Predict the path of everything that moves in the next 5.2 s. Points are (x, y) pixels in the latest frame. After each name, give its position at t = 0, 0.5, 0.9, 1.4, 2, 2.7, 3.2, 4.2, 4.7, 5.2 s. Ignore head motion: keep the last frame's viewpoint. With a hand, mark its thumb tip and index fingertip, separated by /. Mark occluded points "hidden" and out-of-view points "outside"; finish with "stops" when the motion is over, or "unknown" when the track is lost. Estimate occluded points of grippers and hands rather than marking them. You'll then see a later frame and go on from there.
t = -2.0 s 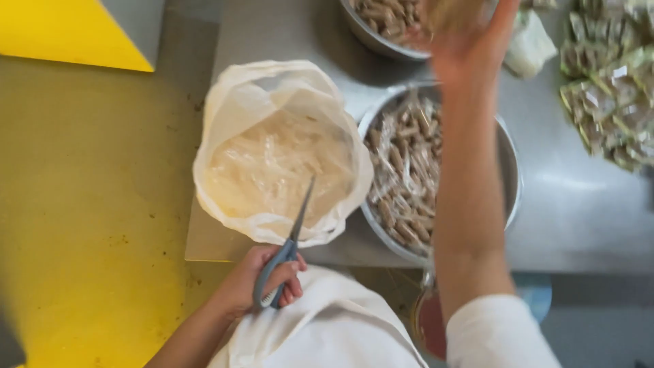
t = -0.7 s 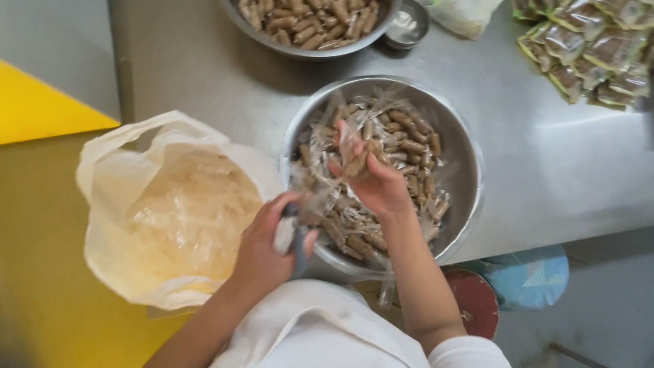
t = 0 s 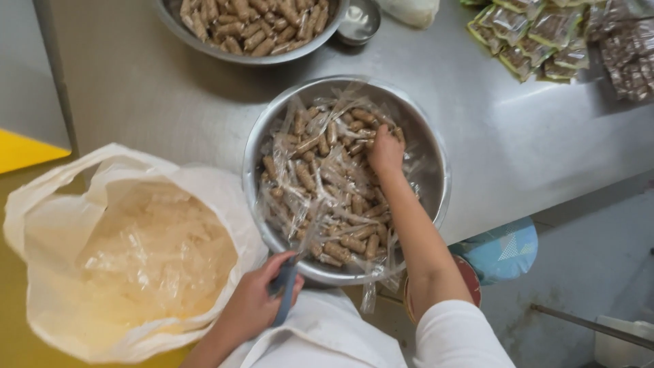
gray-handled scissors: (294, 260) (292, 254) (291, 254) (290, 259) (285, 257) (152, 281) (193, 327) (151, 350) (163, 341) (165, 331)
bunch of plastic-wrapped sausages: (382, 136) (368, 148) (388, 142) (390, 147) (380, 136) (361, 155) (217, 230) (200, 233) (207, 231) (203, 252)
left hand: (300, 288)/(299, 256) (299, 284)/(297, 250) (297, 286)/(295, 252) (297, 286)/(295, 254) (291, 288)/(288, 254) (147, 293)/(190, 290) outside/(192, 349) outside outside (174, 362)/(181, 357)
right hand: (380, 151)/(381, 136) (364, 163)/(373, 142) (379, 139)/(396, 144) (379, 151)/(397, 137) (373, 142)/(387, 137) (361, 152)/(354, 135) (212, 264)/(199, 231) (198, 258)/(190, 225) (216, 237)/(199, 221) (212, 251)/(190, 240)

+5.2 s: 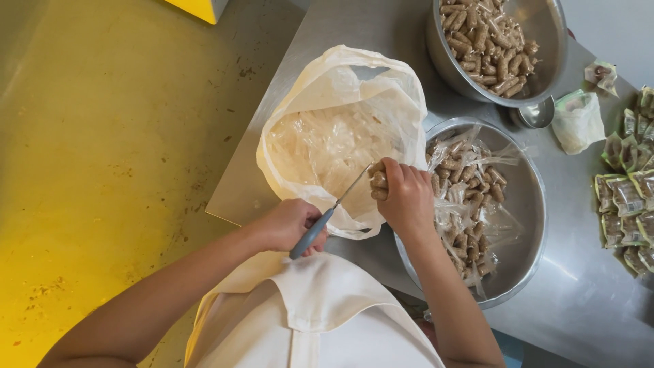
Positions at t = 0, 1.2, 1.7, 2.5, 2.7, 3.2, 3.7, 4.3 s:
gray-handled scissors: (329, 213) (332, 213) (371, 247) (362, 227) (365, 227) (360, 221) (350, 224) (330, 219)
bunch of plastic-wrapped sausages: (382, 180) (414, 174) (450, 145) (430, 157) (424, 164) (419, 169) (412, 176) hidden
left hand: (324, 239)/(321, 240) (322, 240)/(316, 235) (369, 270)/(367, 281) (367, 251)/(364, 262) (371, 249)/(368, 260) (367, 242)/(365, 255) (353, 245)/(353, 257) (338, 240)/(341, 249)
right hand: (385, 184)/(386, 165) (394, 192)/(400, 163) (453, 137)/(452, 127) (430, 145)/(431, 145) (427, 148)/(428, 147) (416, 160)/(417, 156) (406, 168)/(415, 162) (501, 177)/(502, 176)

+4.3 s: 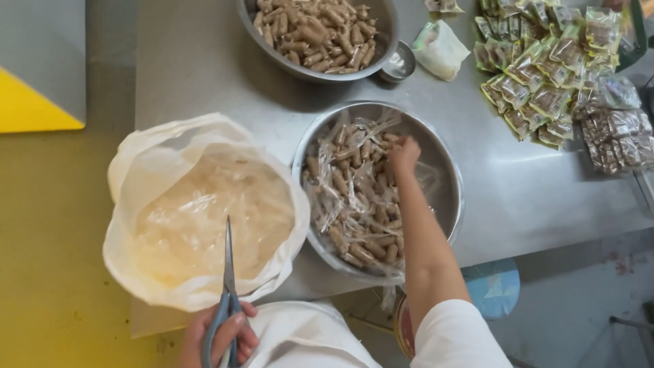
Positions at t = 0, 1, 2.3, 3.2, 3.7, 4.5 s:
gray-handled scissors: (228, 293) (308, 253) (248, 254) (263, 286) (229, 305) (228, 298)
bunch of plastic-wrapped sausages: hidden (403, 158) (404, 169) (323, 207) (280, 218) (273, 224)
left hand: (244, 310)/(255, 313) (321, 270)/(324, 272) (269, 274)/(273, 271) (266, 322)/(249, 324) (226, 342)/(220, 340) (233, 332)/(226, 334)
right hand: (396, 143)/(398, 140) (400, 160)/(409, 163) (394, 177)/(403, 166) (316, 242)/(302, 206) (281, 245)/(266, 213) (284, 244)/(269, 219)

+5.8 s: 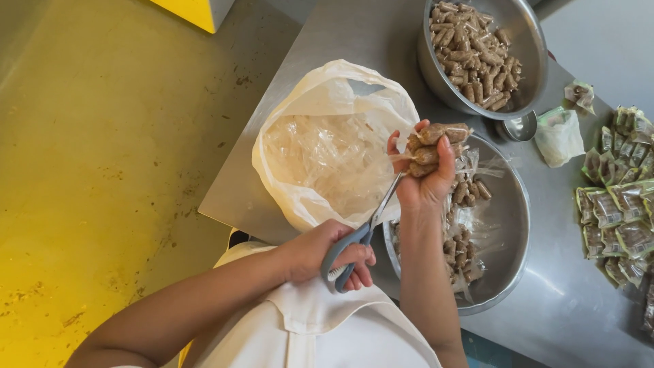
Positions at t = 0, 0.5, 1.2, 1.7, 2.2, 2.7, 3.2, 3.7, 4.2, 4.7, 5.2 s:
gray-handled scissors: (366, 229) (360, 224) (353, 219) (344, 216) (320, 214) (296, 231) (315, 210) (366, 229) (380, 240) (380, 246) (393, 248)
bunch of plastic-wrapped sausages: (433, 147) (421, 158) (412, 169) (406, 169) (452, 140) hidden hidden hidden hidden hidden hidden
bunch of plastic-wrapped sausages: hidden hidden hidden hidden hidden hidden (502, 185) (474, 202) (477, 213) (477, 206) (477, 197)
left hand: (372, 254)/(368, 265) (366, 245)/(362, 257) (360, 241)/(357, 250) (350, 239)/(349, 251) (325, 238)/(326, 237) (267, 241)/(292, 219) (315, 229)/(314, 195) (354, 244)/(369, 214) (350, 250)/(381, 222) (351, 258)/(380, 227) (364, 259)/(395, 228)
right hand: (444, 135)/(437, 130) (428, 145)/(425, 140) (420, 156)/(416, 157) (390, 165)/(408, 167) (465, 120)/(467, 129) (469, 195)/(466, 193) (493, 190)/(498, 186) (465, 209)/(470, 196) (481, 230)/(475, 209) (471, 213)/(481, 207) (473, 208)/(480, 198)

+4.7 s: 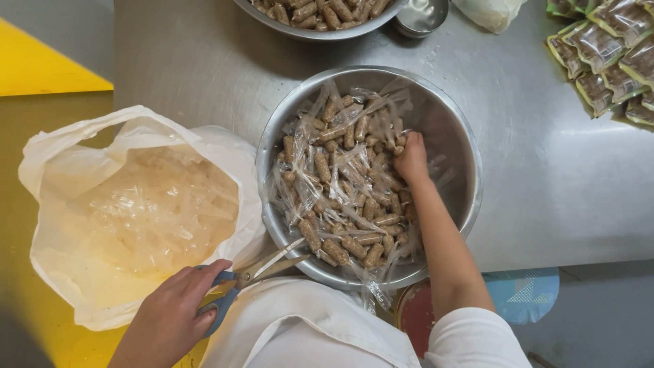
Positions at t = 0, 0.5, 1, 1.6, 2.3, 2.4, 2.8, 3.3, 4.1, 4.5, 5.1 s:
gray-handled scissors: (241, 280) (250, 278) (275, 273) (200, 252) (172, 287) (165, 293) (138, 328) (120, 323) (134, 295) (141, 304) (117, 294)
bunch of plastic-wrapped sausages: (401, 144) (389, 137) (385, 139) (391, 128) (238, 190) (224, 200) (192, 218) (212, 207) (188, 218) (202, 200) (159, 231)
left hand: (208, 312)/(225, 264) (216, 309)/(236, 260) (241, 299)/(264, 255) (222, 285)/(231, 259) (166, 326)/(158, 309) (152, 325)/(151, 307) (125, 358)/(133, 333) (110, 364)/(114, 348) (130, 335)/(141, 327) (133, 343)/(141, 328) (112, 333)/(130, 325)
right hand: (398, 155)/(405, 143) (391, 152)/(394, 136) (377, 154)/(395, 131) (383, 133)/(394, 130) (227, 230)/(227, 196) (211, 238)/(209, 205) (183, 257)/(183, 225) (208, 236)/(209, 203) (193, 208)/(185, 201) (216, 195)/(203, 187) (167, 213)/(147, 211)

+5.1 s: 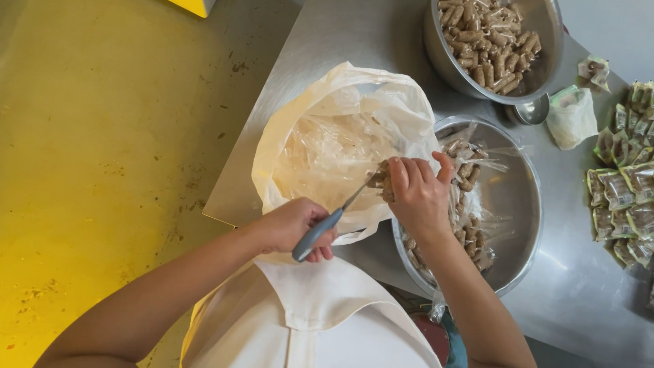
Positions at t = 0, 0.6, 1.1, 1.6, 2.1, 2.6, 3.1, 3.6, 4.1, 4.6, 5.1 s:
gray-handled scissors: (338, 213) (331, 216) (322, 206) (360, 229) (356, 219) (346, 214) (342, 224) (339, 223) (321, 219) (312, 229) (301, 222)
bunch of plastic-wrapped sausages: (386, 179) (403, 174) (439, 162) (432, 147) (413, 157) (418, 156) (417, 153) (413, 158) (405, 171) (397, 202) (388, 196)
left hand: (332, 242)/(331, 242) (327, 244)/(323, 246) (324, 234)/(324, 239) (361, 256)/(360, 264) (360, 240)/(360, 256) (351, 237)/(351, 250) (345, 248)/(344, 260) (343, 251)/(341, 262) (321, 246)/(320, 251) (293, 253)/(301, 240) (288, 247)/(298, 239)
right hand: (402, 169)/(394, 160) (417, 170)/(411, 158) (423, 157)/(435, 145) (429, 139)/(429, 124) (408, 153)/(421, 137) (422, 153)/(422, 139) (416, 147)/(415, 140) (411, 151)/(413, 144) (407, 170)/(400, 154) (401, 217)/(369, 188) (394, 211)/(361, 185)

